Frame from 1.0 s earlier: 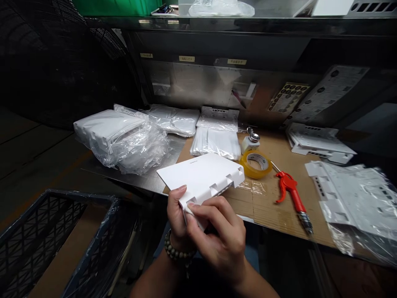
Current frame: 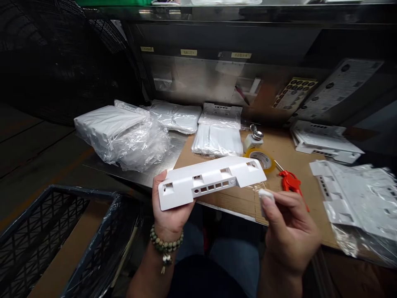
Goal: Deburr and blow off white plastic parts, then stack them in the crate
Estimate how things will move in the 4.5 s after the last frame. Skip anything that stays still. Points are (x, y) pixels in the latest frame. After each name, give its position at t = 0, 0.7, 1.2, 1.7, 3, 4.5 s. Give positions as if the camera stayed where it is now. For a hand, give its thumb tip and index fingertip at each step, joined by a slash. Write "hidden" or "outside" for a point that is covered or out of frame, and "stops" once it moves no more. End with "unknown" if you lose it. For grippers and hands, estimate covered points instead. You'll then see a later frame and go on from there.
white plastic router cover: (210, 178) (209, 180) (207, 187) (209, 189) (226, 188) (194, 175)
small white wiping pad: (265, 197) (237, 248) (267, 184) hidden (297, 195) (259, 185)
left hand: (166, 173)/(174, 167) (168, 171)/(180, 160) unknown
right hand: (261, 197)/(265, 195) (243, 255)/(231, 236) (264, 186)/(259, 182) (267, 186)/(261, 182) (299, 192)/(289, 185) (258, 189)/(257, 184)

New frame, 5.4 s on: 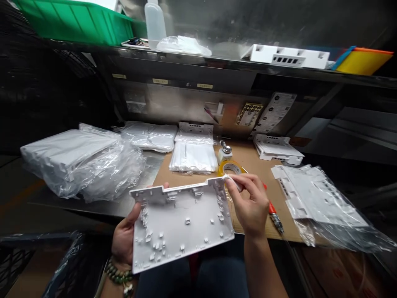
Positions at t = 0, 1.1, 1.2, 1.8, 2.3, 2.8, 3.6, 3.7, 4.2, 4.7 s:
white plastic router cover: (184, 223) (198, 222) (195, 223) (201, 174) (198, 196) (193, 200) (190, 208) (187, 208) (128, 263) (97, 292)
small white wiping pad: (226, 178) (199, 183) (195, 182) (213, 180) (255, 164) (252, 181) (232, 170) (229, 171) stops
red air blow gun: (271, 209) (271, 209) (271, 209) (271, 209) (271, 209) (271, 209) (271, 209) (271, 209) (263, 196) (250, 258)
left hand: (141, 201)/(158, 185) (190, 193)/(194, 176) (189, 192)/(192, 175) (205, 193)/(203, 170) (194, 179)/(193, 163) (162, 188)/(163, 169) (144, 239)/(165, 198) (139, 239)/(162, 199) unknown
right hand: (231, 179)/(230, 176) (203, 186)/(200, 180) (204, 185)/(201, 179) (211, 190)/(211, 186) (252, 162)/(257, 160) (253, 176)/(241, 180) (230, 169)/(231, 168) (227, 169)/(228, 169) (264, 199)/(269, 198) (252, 240)/(232, 243)

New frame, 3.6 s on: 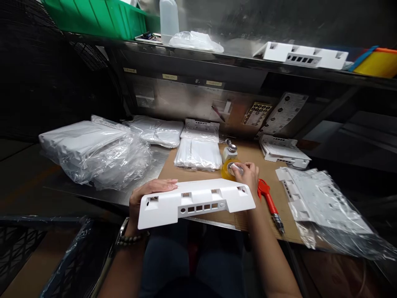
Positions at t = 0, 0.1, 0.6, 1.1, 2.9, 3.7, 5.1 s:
white plastic router cover: (196, 200) (194, 200) (134, 248) (103, 273) (166, 225) (260, 207) hidden
red air blow gun: (267, 196) (267, 196) (267, 195) (252, 238) (311, 188) stops
right hand: (234, 167)/(235, 167) (231, 168)/(232, 167) (267, 200)/(272, 199) (253, 236)/(233, 238) (256, 192)/(255, 187) (296, 227)/(280, 216) unknown

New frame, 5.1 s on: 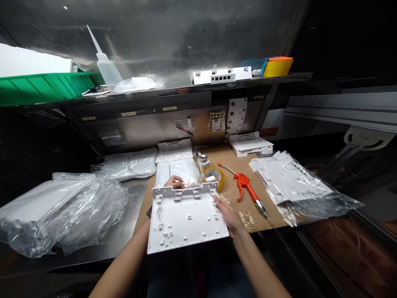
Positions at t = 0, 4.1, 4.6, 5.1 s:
white plastic router cover: hidden hidden outside (162, 210)
clear plastic bag: (179, 174) hidden hidden (43, 197)

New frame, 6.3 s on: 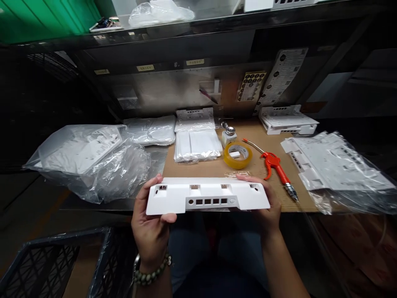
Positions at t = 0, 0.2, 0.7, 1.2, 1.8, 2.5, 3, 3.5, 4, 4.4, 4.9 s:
white plastic router cover: (208, 195) (211, 193) (171, 195) (167, 182) (170, 189) (169, 193) (174, 191) (175, 189) (176, 188) (176, 188) (176, 184)
small white wiping pad: (235, 154) (235, 154) (233, 152) (234, 127) (230, 126) (208, 170) (198, 182) (185, 198) (183, 204) (168, 218) (178, 224)
left hand: (174, 214)/(155, 181) (141, 206)/(150, 180) (135, 190)/(144, 181) (126, 181)/(135, 171) (132, 195)/(139, 180) (130, 203)/(135, 177) (136, 199)/(139, 178) (142, 195)/(143, 178) (144, 195)/(144, 176) (147, 194)/(146, 174) (138, 188)/(147, 171)
right hand: (244, 191)/(246, 179) (246, 195)/(250, 182) (235, 153)/(231, 153) (236, 127)/(234, 126) (232, 126)/(230, 127) (211, 172)/(209, 168) (204, 182)/(201, 179) (193, 197)/(188, 195) (188, 204)/(184, 203) (178, 217)/(172, 216) (186, 221)/(182, 219)

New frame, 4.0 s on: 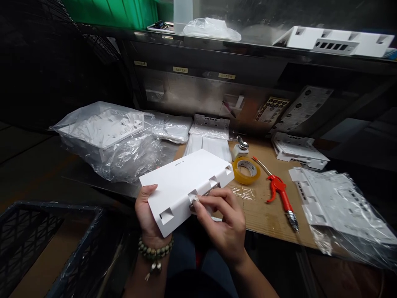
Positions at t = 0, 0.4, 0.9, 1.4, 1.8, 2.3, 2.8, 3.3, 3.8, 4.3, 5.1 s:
white plastic router cover: (186, 185) (186, 185) (187, 182) (194, 190) (200, 194) (208, 186) (221, 187) (219, 181) (200, 177) (191, 176) (180, 182)
small white wiping pad: (195, 201) (177, 212) (187, 219) (261, 190) (260, 187) (284, 180) (275, 180) (277, 184) (231, 193) (184, 212) (239, 187)
left hand: (157, 183)/(158, 165) (160, 183)/(161, 164) (153, 175)/(163, 161) (124, 180)/(161, 159) (147, 180)/(169, 162) (189, 194)/(189, 189) (199, 196)/(201, 191) (160, 167)/(177, 161) (179, 170)/(188, 161) (179, 172)/(181, 157) (145, 176)/(151, 166)
right hand: (199, 203)/(196, 200) (186, 213)/(183, 210) (196, 219)/(195, 215) (269, 188)/(263, 186) (263, 188)/(257, 185) (289, 179)/(283, 177) (283, 175)/(270, 178) (285, 179)/(270, 180) (230, 196)/(229, 189) (189, 214)/(185, 212) (243, 189)/(241, 187)

